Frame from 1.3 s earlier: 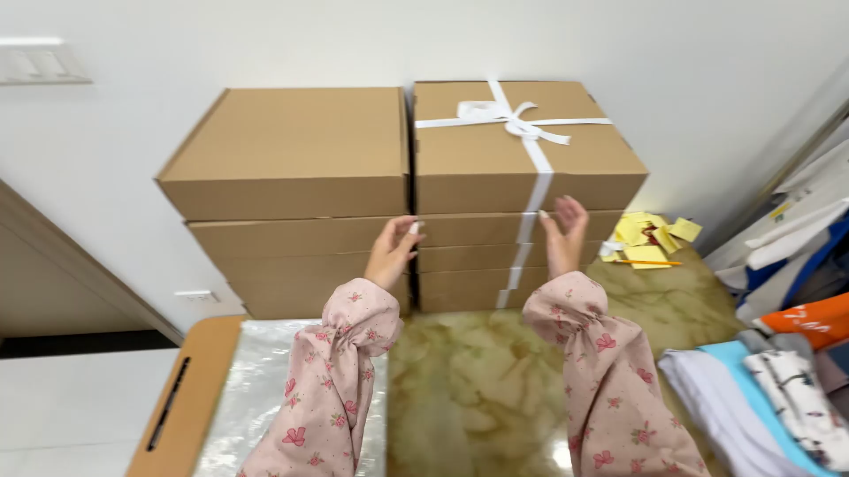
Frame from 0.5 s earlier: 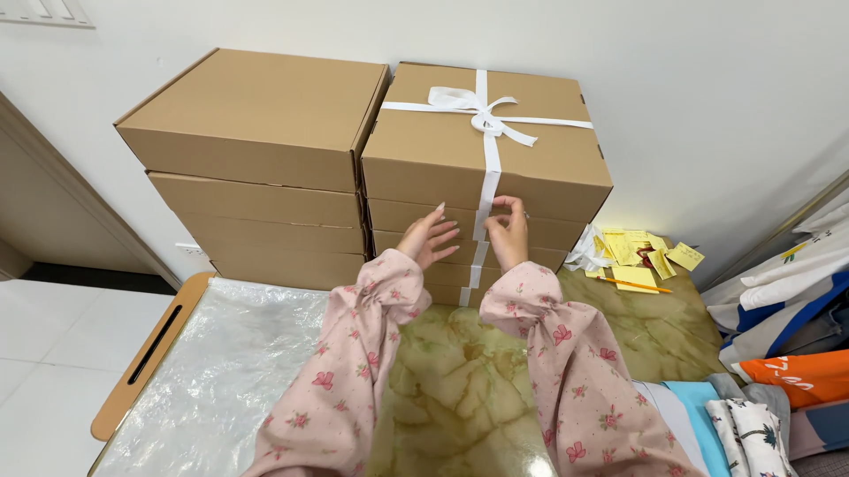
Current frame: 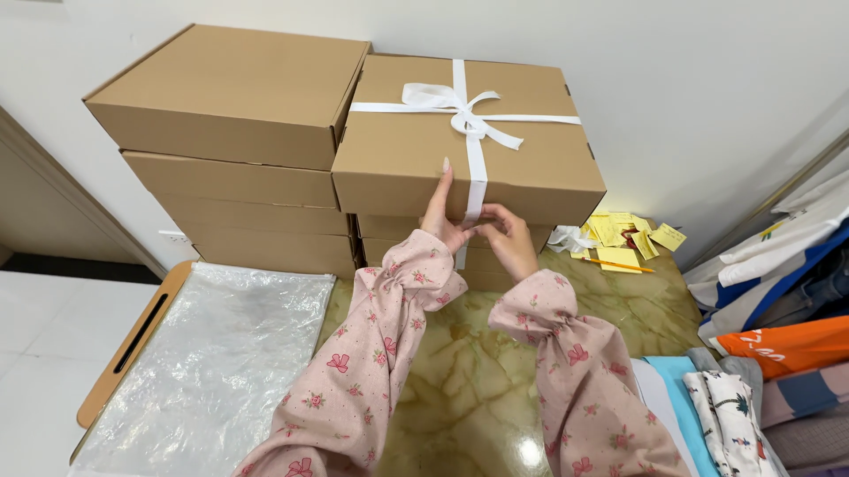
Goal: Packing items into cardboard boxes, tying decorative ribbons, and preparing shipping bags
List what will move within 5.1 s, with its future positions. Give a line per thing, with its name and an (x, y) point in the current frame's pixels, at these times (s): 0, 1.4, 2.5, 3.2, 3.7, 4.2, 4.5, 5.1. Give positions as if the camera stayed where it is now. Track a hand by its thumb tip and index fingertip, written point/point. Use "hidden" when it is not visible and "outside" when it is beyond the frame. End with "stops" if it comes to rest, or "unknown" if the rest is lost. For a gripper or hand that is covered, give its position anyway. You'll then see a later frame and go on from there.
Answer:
brown cardboard box: (467, 138) (439, 310) (464, 429) (477, 394) (467, 394) stops
white ribbon: (468, 122) (443, 307) (467, 422) (478, 393) (480, 394) (469, 390) (468, 389) (472, 395)
left hand: (450, 161)/(428, 209) (398, 394)/(383, 385) outside (446, 444)/(443, 445) (468, 406)/(461, 396) (466, 403)/(454, 395) (453, 402)/(449, 393) (454, 411)/(450, 397)
right hand: (477, 229)/(470, 210) (458, 448)/(448, 418) outside outside/(514, 464) (506, 425)/(519, 404) (492, 425)/(506, 414) (512, 399)/(520, 397) (545, 372)/(551, 362)

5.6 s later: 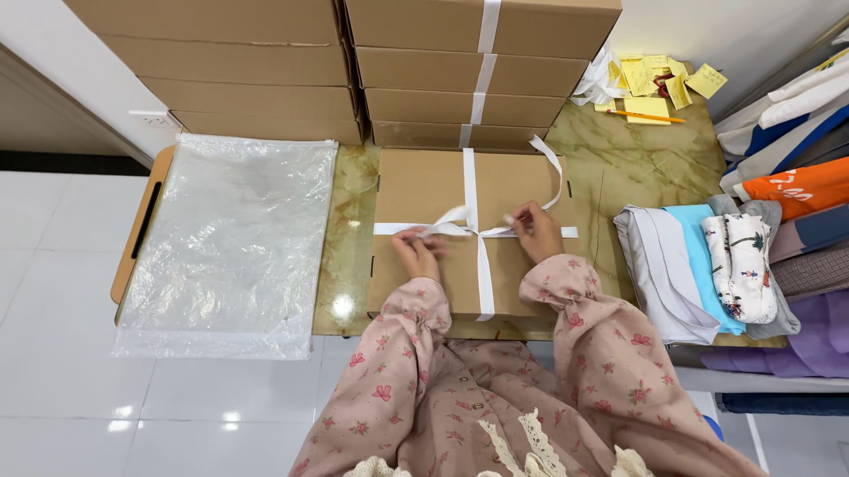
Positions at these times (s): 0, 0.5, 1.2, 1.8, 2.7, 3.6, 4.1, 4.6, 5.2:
left hand: (414, 239)/(411, 233) (469, 239)/(471, 224) (458, 232)/(461, 232) (457, 240)/(466, 235) (450, 228)/(451, 216) (461, 237)/(463, 234) stops
right hand: (511, 224)/(514, 216) (484, 232)/(486, 227) (487, 235)/(487, 231) (488, 237)/(493, 225) (480, 235)/(490, 233) (491, 239)/(493, 230) (486, 248)/(485, 234) stops

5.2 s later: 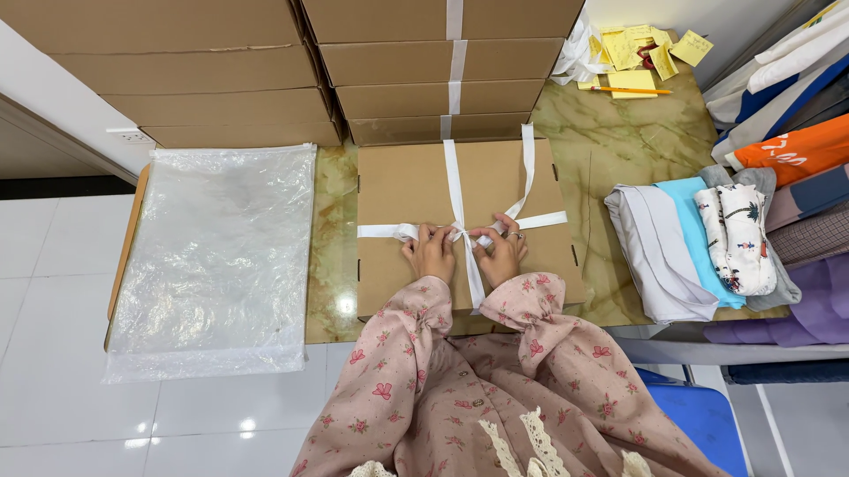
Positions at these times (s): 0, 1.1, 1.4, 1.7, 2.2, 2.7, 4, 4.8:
left hand: (451, 236)/(453, 232) (437, 235)/(432, 233) (405, 236)/(394, 239) (462, 226)/(457, 224) (467, 241)/(459, 238) (467, 244)/(459, 234) (471, 247)/(470, 244) (451, 235)/(456, 224)
right hand: (474, 246)/(473, 234) (483, 241)/(478, 232) (475, 235)/(474, 221) (472, 233)/(474, 227) (477, 237)/(480, 234) (475, 235)/(482, 232) (474, 233)/(473, 229) (478, 225)/(472, 219)

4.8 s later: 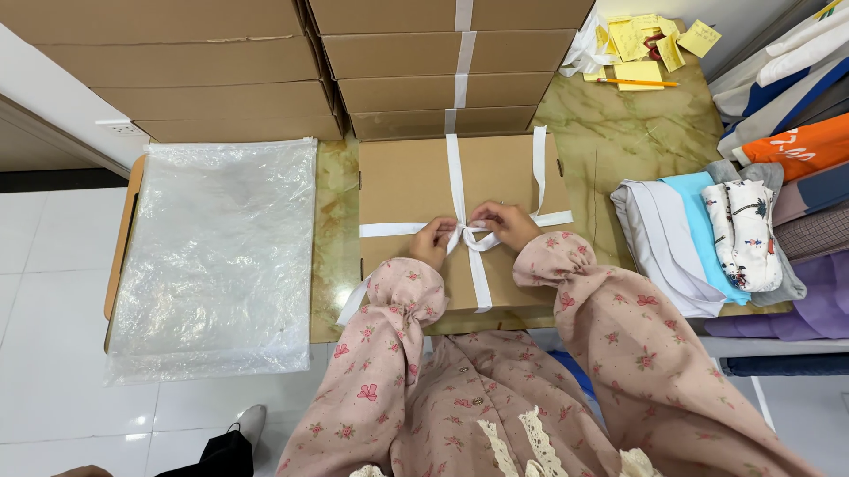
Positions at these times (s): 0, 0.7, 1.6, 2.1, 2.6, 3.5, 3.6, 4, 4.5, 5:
left hand: (450, 233)/(455, 222) (458, 240)/(450, 224) (458, 243)/(449, 225) (457, 236)/(448, 223) (454, 228)/(459, 220) (465, 232)/(461, 227) (463, 237)/(460, 234) (448, 219)/(448, 218) (435, 223)/(438, 219) (450, 252)/(455, 244)
right hand: (478, 224)/(471, 217) (478, 225)/(472, 226) (476, 231)/(474, 229) (474, 235)/(476, 233) (480, 233)/(479, 228) (478, 235)/(478, 230) (480, 237)/(480, 233) (468, 237)/(469, 238) (469, 234)/(470, 235) (473, 230)/(476, 231)

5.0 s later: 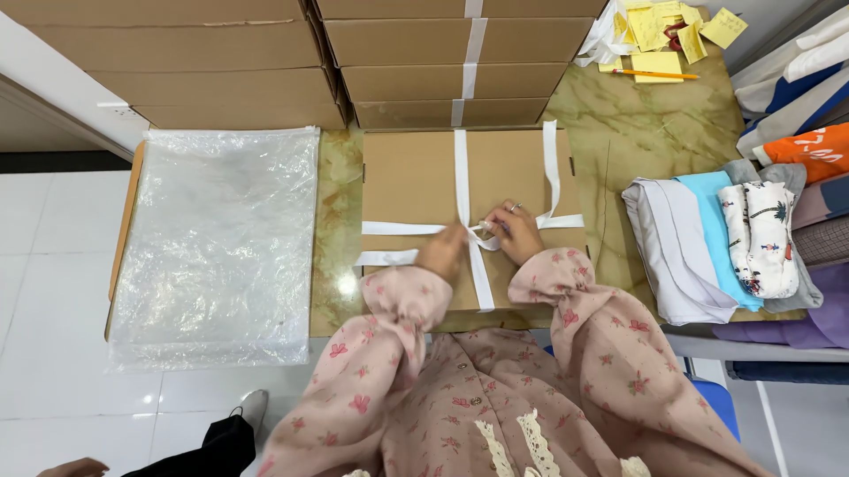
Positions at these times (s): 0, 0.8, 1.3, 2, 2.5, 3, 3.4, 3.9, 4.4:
left hand: (458, 245)/(464, 237) (451, 219)/(451, 223) (456, 227)/(455, 227) (456, 226)/(456, 224) (452, 225)/(454, 225) (465, 227)/(456, 228) (468, 223)/(460, 225) (454, 215)/(456, 211) (453, 223)/(457, 219)
right hand: (484, 223)/(486, 225) (486, 215)/(484, 212) (475, 235)/(476, 233) (469, 253)/(469, 250) (478, 251)/(468, 232) (482, 228)/(479, 219) (474, 223)/(474, 219) (477, 222)/(472, 220) (478, 236)/(476, 235)

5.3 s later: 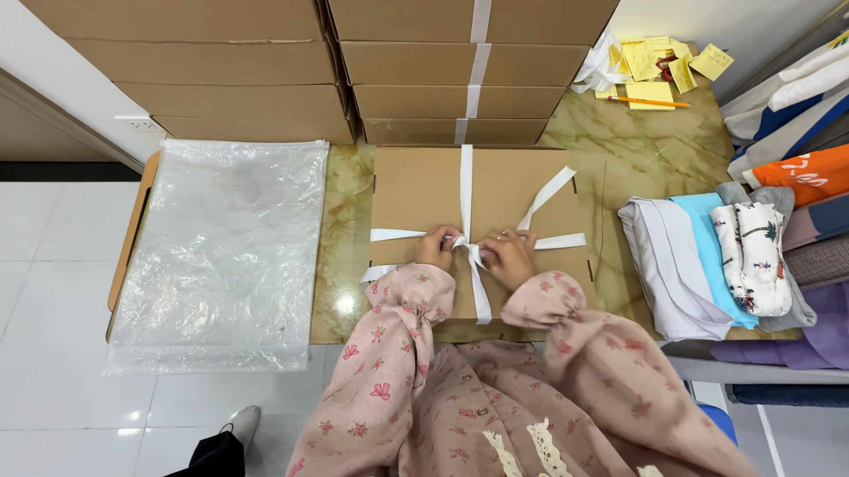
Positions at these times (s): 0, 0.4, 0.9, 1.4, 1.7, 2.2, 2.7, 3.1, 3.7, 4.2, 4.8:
white ribbon: (468, 245) (467, 244) (466, 240) (463, 240) (473, 237) (467, 239) (467, 233) (465, 239) (470, 237) (473, 231) (495, 235)
left hand: (454, 236)/(458, 233) (454, 238)/(458, 235) (450, 234)/(454, 230) (450, 238)/(454, 234) (449, 235)/(452, 234) (469, 252)/(465, 222) (458, 213)/(451, 210) (465, 239)/(459, 235) (467, 237)/(461, 232) (474, 228)/(467, 217) (497, 224)/(495, 222)
right hand: (485, 246)/(481, 243) (483, 246)/(480, 241) (480, 253)/(476, 250) (467, 254)/(459, 223) (537, 198)/(546, 189) (475, 251)/(475, 225) (472, 242)/(471, 232) (475, 247)/(470, 231) (476, 243)/(471, 230) (505, 240)/(497, 231) (507, 245)/(501, 230)

